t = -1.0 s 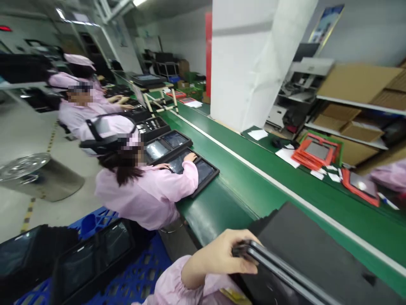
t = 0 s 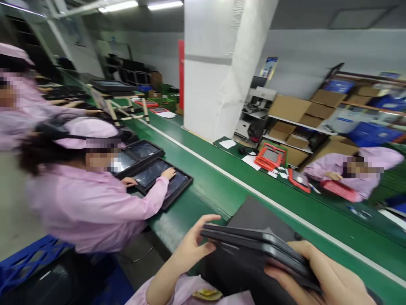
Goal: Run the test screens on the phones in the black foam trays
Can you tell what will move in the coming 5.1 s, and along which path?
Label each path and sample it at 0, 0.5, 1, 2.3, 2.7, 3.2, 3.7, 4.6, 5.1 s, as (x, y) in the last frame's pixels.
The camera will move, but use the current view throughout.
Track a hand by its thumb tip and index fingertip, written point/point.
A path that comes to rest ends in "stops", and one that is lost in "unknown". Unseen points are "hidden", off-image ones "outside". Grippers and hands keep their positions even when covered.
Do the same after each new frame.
grey tablet in clear film: (254, 254) (266, 302) (252, 302) outside outside (354, 300) outside outside outside
grey tablet in clear film: (255, 237) (266, 279) (252, 279) (317, 302) (336, 295) (352, 279) outside outside outside
left hand: (222, 249)/(224, 225) (241, 260)/(230, 251) (218, 251)/(214, 247) (263, 272)/(256, 264) (278, 288)/(265, 259) (307, 290)/(285, 258) outside/(323, 248) outside/(312, 247) outside/(318, 256)
right hand: (269, 268)/(281, 257) (330, 302)/(311, 284) outside/(308, 283) (345, 295)/(319, 281) (336, 296)/(334, 280) (323, 293)/(329, 295) unknown

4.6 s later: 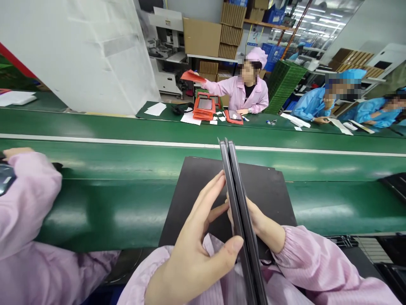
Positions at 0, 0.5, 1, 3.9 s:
grey tablet in clear film: (238, 225) (241, 224) (242, 225) (228, 203)
grey tablet in clear film: (247, 225) (250, 224) (253, 226) (225, 205)
left hand: (241, 234)/(225, 179) (247, 245)/(232, 183) (246, 253)/(234, 190) (218, 229)/(220, 195)
right hand: (236, 191)/(227, 203) (235, 185)/(227, 202) (232, 185)/(234, 206) (246, 194)/(247, 180)

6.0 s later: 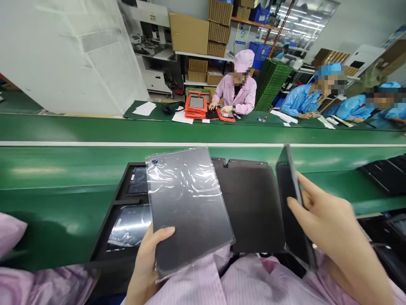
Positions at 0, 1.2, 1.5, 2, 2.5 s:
grey tablet in clear film: (189, 210) (196, 208) (197, 215) (212, 225) (203, 216)
grey tablet in clear film: (294, 208) (256, 197) stops
left hand: (176, 224)/(171, 212) (183, 231)/(179, 217) (178, 239)/(176, 225) (191, 263)/(187, 240) (207, 280)/(192, 228)

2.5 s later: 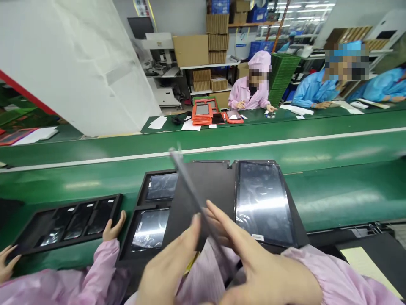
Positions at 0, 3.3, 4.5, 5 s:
grey tablet in clear film: (203, 216) (217, 197) (235, 204) (276, 202)
grey tablet in clear film: (262, 203) (259, 189) (244, 202) (275, 183)
left hand: (208, 278)/(196, 229) (194, 199)/(194, 196) (217, 182)/(218, 189) (262, 213)/(234, 208)
right hand: (215, 291)/(205, 202) (267, 202)/(267, 184) (251, 197)/(246, 199) (303, 210)/(276, 199)

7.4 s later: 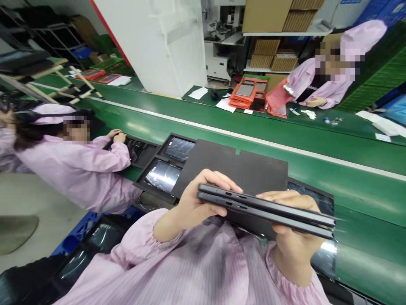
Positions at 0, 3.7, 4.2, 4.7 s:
grey tablet in clear film: (263, 215) hidden hidden (256, 193)
grey tablet in clear film: (265, 205) hidden hidden (259, 184)
left hand: (231, 212)/(227, 190) (269, 224)/(277, 190) unknown

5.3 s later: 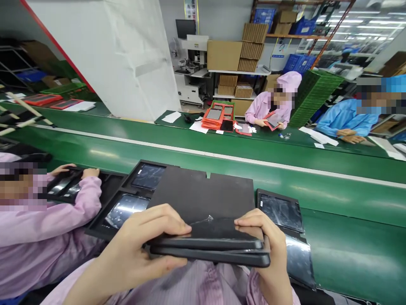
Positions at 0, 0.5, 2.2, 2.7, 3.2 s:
grey tablet in clear film: (209, 254) (225, 254) (200, 185) (204, 211) (266, 207)
grey tablet in clear film: (209, 238) (220, 239) (203, 185) (217, 213) (264, 196)
left hand: (189, 249)/(185, 237) (191, 248)/(190, 231) (190, 201)/(204, 176) (167, 261)/(200, 217) outside/(218, 272)

